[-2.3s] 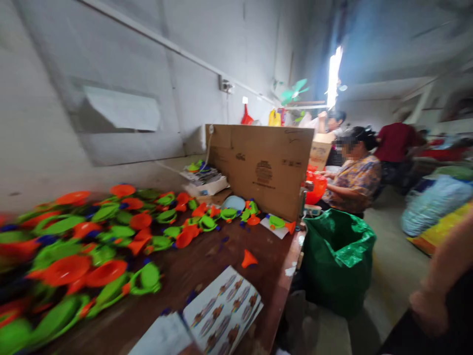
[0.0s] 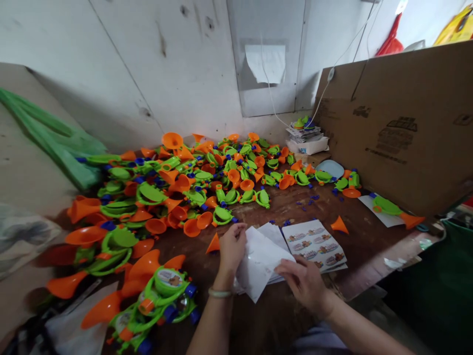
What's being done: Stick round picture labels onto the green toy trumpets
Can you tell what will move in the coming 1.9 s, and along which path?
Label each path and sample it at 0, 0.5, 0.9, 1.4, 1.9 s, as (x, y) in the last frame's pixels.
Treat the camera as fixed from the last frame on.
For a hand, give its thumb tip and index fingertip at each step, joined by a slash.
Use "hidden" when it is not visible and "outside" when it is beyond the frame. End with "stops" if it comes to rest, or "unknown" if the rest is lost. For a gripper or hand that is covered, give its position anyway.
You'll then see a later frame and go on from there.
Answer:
oval picture label: (279, 270) (267, 244) (268, 244) (271, 250) (270, 251)
oval picture label: hidden (283, 209) (285, 206) (278, 226) (279, 227)
left hand: (244, 228)/(248, 227) (261, 250)/(264, 229) (255, 242)/(255, 228) (235, 236)/(236, 234) (240, 238)/(241, 236)
right hand: (283, 271)/(279, 269) (275, 242)/(286, 214) (270, 243)/(283, 214) (271, 254)/(280, 233) (270, 257)/(281, 236)

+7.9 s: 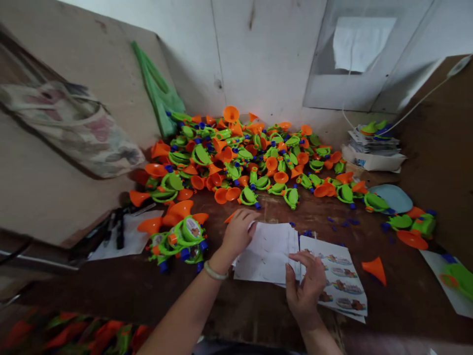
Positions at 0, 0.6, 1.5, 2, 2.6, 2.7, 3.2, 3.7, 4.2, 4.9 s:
green toy trumpet with orange bell: (248, 195) (248, 189) (254, 259) (256, 253) (258, 251) (258, 251) (255, 252) (257, 251) (256, 252) (253, 253)
oval picture label: hidden hidden hidden (305, 215) (306, 215) (305, 215) (305, 210) (305, 208) (276, 227) (258, 259)
left hand: (252, 223)/(260, 217) (258, 186)/(252, 182) (245, 258)/(257, 233) (268, 275)/(256, 235) (269, 269)/(257, 235) (266, 262)/(257, 235) (261, 262)/(253, 237) (259, 255)/(255, 236) (273, 272)/(263, 233) (255, 278)/(251, 238)

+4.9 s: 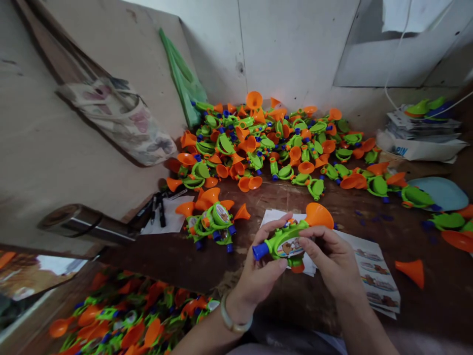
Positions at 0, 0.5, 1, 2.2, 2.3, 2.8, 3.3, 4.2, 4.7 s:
green toy trumpet with orange bell: (287, 241) (287, 240) (276, 232) (285, 241) (285, 241) (279, 234) (271, 235) (273, 232) (274, 233)
oval picture label: (291, 247) (291, 246) (277, 234) (289, 247) (289, 247) (286, 245) (279, 247) (279, 248) (294, 245)
left hand: (291, 265)/(283, 226) (290, 251)/(286, 228) (272, 240)/(266, 221) (283, 253)/(277, 229) (283, 253)/(276, 229) (276, 248)/(272, 227) (267, 249)/(259, 225) (265, 245)/(256, 221) (269, 249)/(260, 219)
right hand: (296, 239)/(298, 239) (299, 237)/(296, 236) (312, 223)/(327, 205) (311, 233)/(298, 237) (312, 233)/(299, 240) (309, 241)/(296, 251) (308, 257)/(292, 269) (292, 249)/(291, 264) (307, 231)/(323, 231)

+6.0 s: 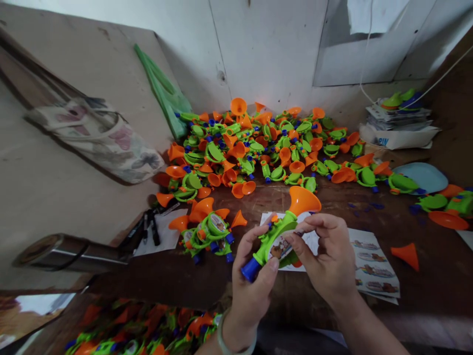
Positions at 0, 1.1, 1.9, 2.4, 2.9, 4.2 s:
green toy trumpet with orange bell: (279, 240) (273, 238) (167, 263) (106, 303) (165, 272) (174, 250)
oval picture label: (282, 247) (275, 241) (177, 270) (120, 288) hidden (164, 248)
left hand: (276, 255)/(264, 231) (268, 249)/(256, 226) (149, 262)/(152, 261) (143, 277)/(144, 287) (151, 268)/(163, 274) (157, 241)/(160, 239)
right hand: (289, 232)/(301, 225) (285, 220)/(299, 192) (273, 265)/(263, 256) unknown

